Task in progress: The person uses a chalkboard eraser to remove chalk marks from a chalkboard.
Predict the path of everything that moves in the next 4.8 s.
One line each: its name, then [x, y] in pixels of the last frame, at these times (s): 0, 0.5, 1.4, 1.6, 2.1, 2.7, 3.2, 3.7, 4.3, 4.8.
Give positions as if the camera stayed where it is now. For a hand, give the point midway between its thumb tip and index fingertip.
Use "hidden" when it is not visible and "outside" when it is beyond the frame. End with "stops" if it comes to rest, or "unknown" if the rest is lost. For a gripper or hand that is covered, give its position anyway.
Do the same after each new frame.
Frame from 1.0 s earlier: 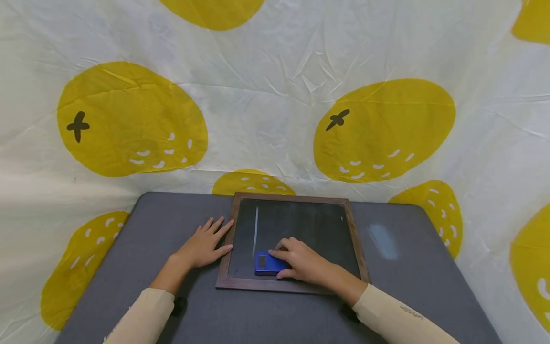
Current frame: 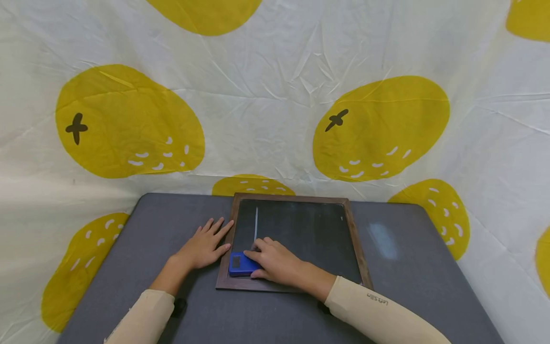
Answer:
blue chalkboard eraser: [245, 264] [248, 238] [253, 204] [254, 203] [260, 205] [257, 226] [251, 260] [248, 267] [249, 234] [252, 207]
right hand: [251, 265] [254, 241] [260, 204] [261, 203] [267, 205] [263, 227] [258, 262] [254, 269] [256, 234] [260, 207]

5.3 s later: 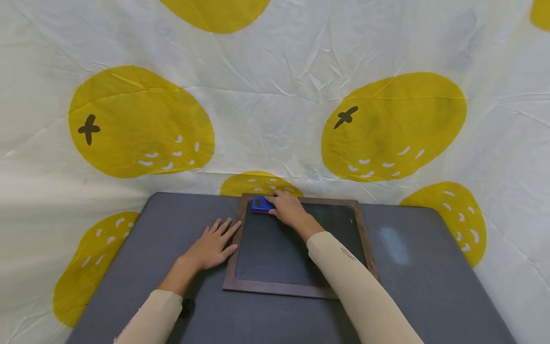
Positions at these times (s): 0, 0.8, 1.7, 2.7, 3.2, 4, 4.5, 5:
blue chalkboard eraser: [264, 204] [270, 220] [283, 254] [342, 256] [343, 256] [353, 233] [376, 225] [396, 228]
right hand: [271, 204] [276, 220] [291, 255] [351, 259] [352, 259] [362, 238] [385, 228] [406, 231]

